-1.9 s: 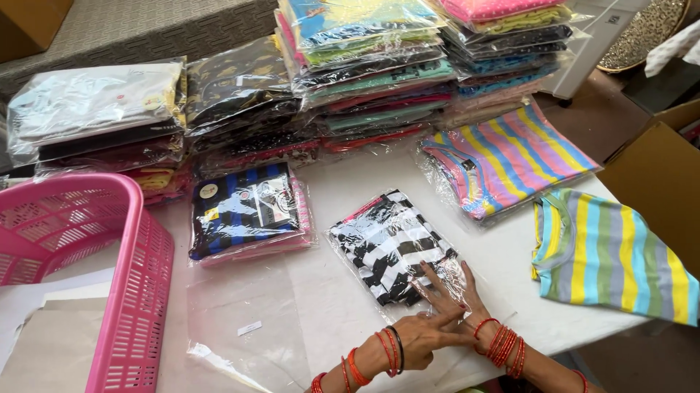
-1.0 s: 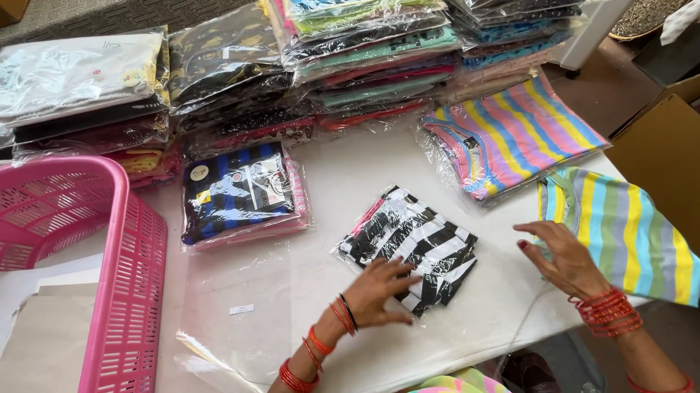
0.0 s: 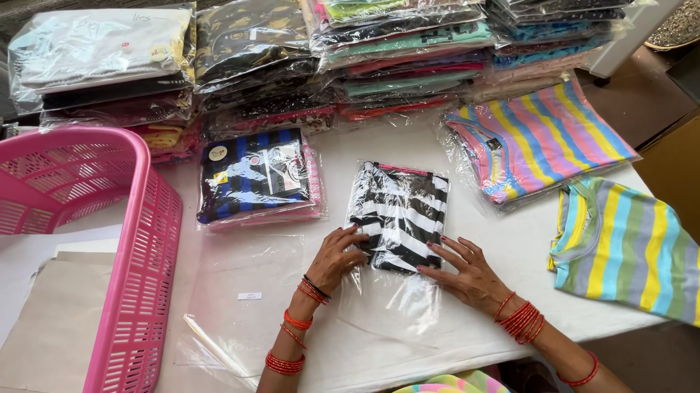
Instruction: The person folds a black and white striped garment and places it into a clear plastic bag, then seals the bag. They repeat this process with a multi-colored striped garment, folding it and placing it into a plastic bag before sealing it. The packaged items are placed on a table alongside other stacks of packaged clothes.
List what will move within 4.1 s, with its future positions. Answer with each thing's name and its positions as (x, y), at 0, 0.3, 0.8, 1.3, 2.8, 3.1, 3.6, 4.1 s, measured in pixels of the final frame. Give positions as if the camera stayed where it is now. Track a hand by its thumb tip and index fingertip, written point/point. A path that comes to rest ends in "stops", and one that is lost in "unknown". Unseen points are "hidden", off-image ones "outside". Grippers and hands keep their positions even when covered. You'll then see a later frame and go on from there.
black and white striped garment in clear bag: (399, 218) (402, 215) (410, 219) (410, 223) (250, 159) (258, 159) (252, 167) (253, 172)
left hand: (361, 263)/(366, 260) (358, 268)/(377, 260) (366, 251)/(371, 258) (409, 286)/(417, 273) (198, 172)/(169, 172) (228, 141)/(211, 118) (218, 162)/(212, 141) (218, 163)/(213, 141)
right hand: (440, 283)/(419, 269) (461, 266)/(447, 259) (475, 242)/(466, 248) (465, 248)/(476, 233) (459, 236)/(462, 220) (371, 215)/(365, 190) (283, 193)/(283, 162) (290, 205)/(292, 171)

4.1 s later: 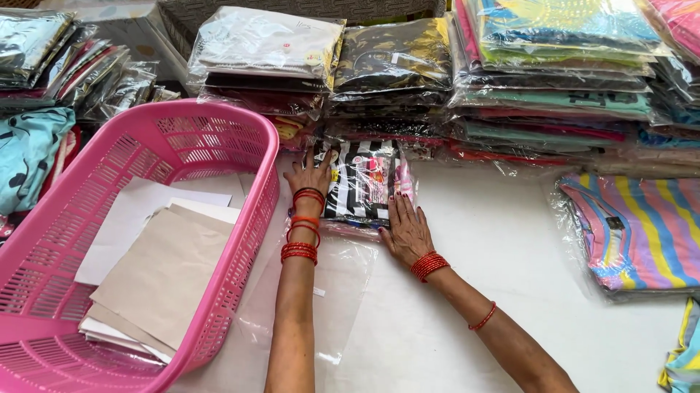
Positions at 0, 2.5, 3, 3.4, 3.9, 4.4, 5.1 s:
green, yellow and blue striped garment: outside outside outside outside (563, 328) (437, 328) (440, 339)
clear plastic bag with white label: (320, 295) (441, 354) (361, 326) stops
left hand: (328, 169)/(329, 148) (461, 364)/(465, 329) (556, 392)/(570, 370) outside/(595, 389) (432, 337)/(454, 332) (387, 377)/(394, 365) outside

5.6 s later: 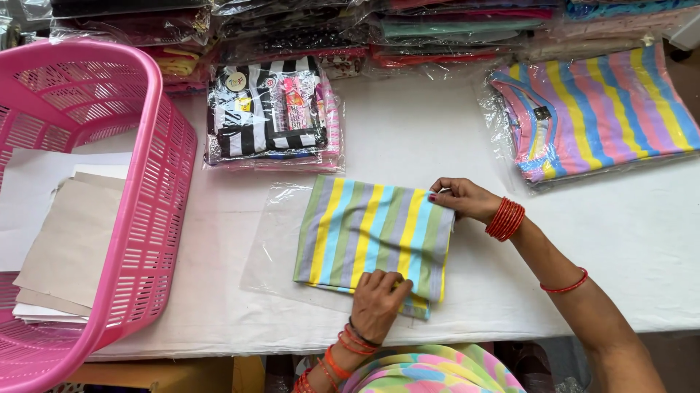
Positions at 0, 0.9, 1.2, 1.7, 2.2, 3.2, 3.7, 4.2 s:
left hand: (399, 295)/(405, 286) (392, 310)/(396, 302) (401, 323)/(398, 320) (390, 330)/(391, 312) (385, 307)/(392, 306) (387, 306)/(391, 307) (390, 306)/(391, 306) (394, 293)/(400, 305)
right hand: (431, 197)/(429, 200) (416, 196)/(410, 193) (417, 203)/(412, 196) (390, 221)/(406, 197) (390, 208)/(390, 189) (392, 196)/(385, 157) (406, 194)/(403, 164) (409, 221)/(399, 203)

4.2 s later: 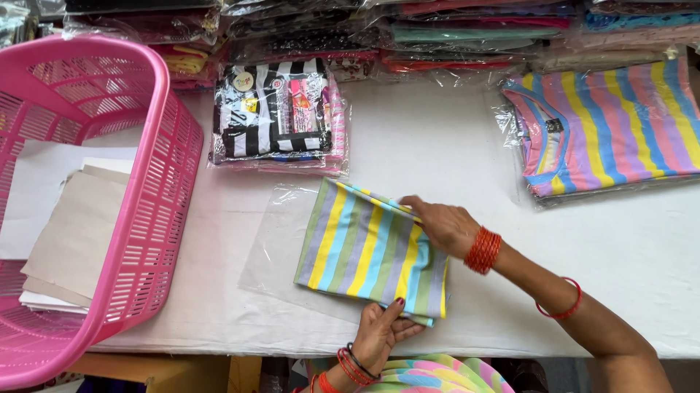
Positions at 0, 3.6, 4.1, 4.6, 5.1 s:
green, yellow and blue striped garment: (373, 250) hidden hidden hidden (577, 265)
clear plastic bag with white label: (271, 240) (322, 113) (417, 211) (416, 206) (412, 207)
left hand: (400, 300)/(405, 312) (408, 151)/(414, 151) (472, 268)/(497, 262) (462, 268)/(459, 251) (461, 266)/(453, 257)

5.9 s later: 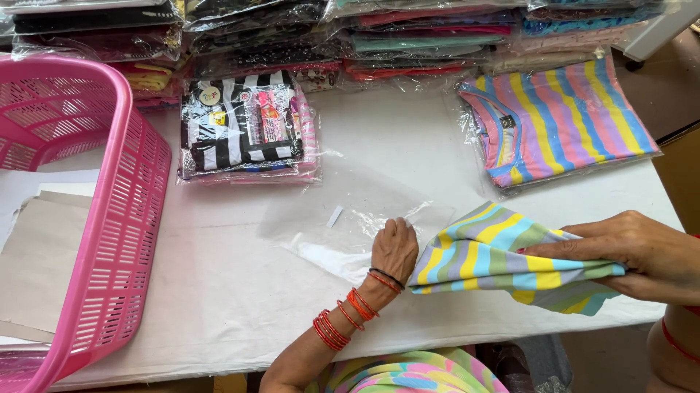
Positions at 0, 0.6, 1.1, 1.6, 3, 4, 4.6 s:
green, yellow and blue striped garment: (512, 260) (470, 249) (464, 250) (472, 257) (486, 262) (457, 279) (415, 234)
clear plastic bag with white label: (348, 221) (352, 218) (338, 221) (340, 220) (354, 218) (361, 216) (386, 178)
left hand: (402, 241)/(405, 236) (415, 240)/(420, 223) (395, 240)/(412, 212) (399, 239)/(409, 205) (396, 239)/(411, 204) (408, 258)/(431, 216) (423, 258)/(450, 222)
right hand: (609, 270)/(529, 245) (558, 266)/(497, 239) (543, 268)/(494, 247) (497, 281)/(479, 213) (476, 267)/(445, 247) (431, 257)/(427, 232) (412, 227)/(409, 210)

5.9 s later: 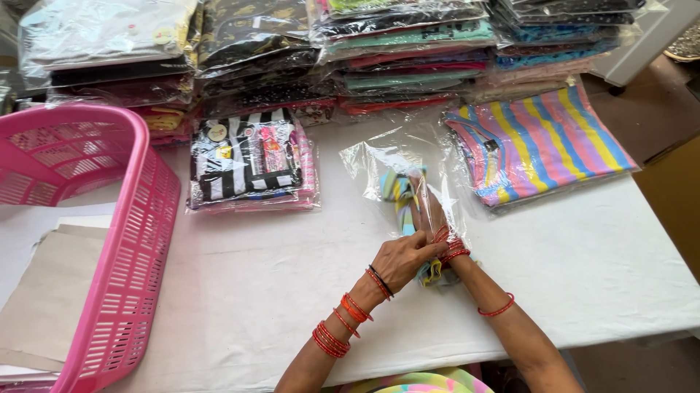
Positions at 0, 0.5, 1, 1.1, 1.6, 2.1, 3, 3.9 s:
green, yellow and blue striped garment: (413, 216) (387, 191) (387, 187) (388, 188) (397, 192) (407, 191) (401, 198) (389, 204)
clear plastic bag with white label: (407, 188) (388, 191) (385, 194) (383, 195) (400, 200) (404, 196) (404, 202) (390, 208)
left hand: (424, 252)/(445, 241) (411, 244)/(427, 230) (389, 233)/(394, 211) (392, 233)/(390, 208) (384, 238)/(388, 215) (410, 251)/(414, 236) (413, 258)/(418, 244) (408, 263)/(418, 248)
right hand: (412, 205)/(410, 180) (387, 193)/(389, 166) (389, 200)/(392, 173) (405, 207)/(405, 178) (421, 222)/(421, 189) (415, 211)/(419, 183) (367, 178)/(364, 168) (346, 211)/(339, 182)

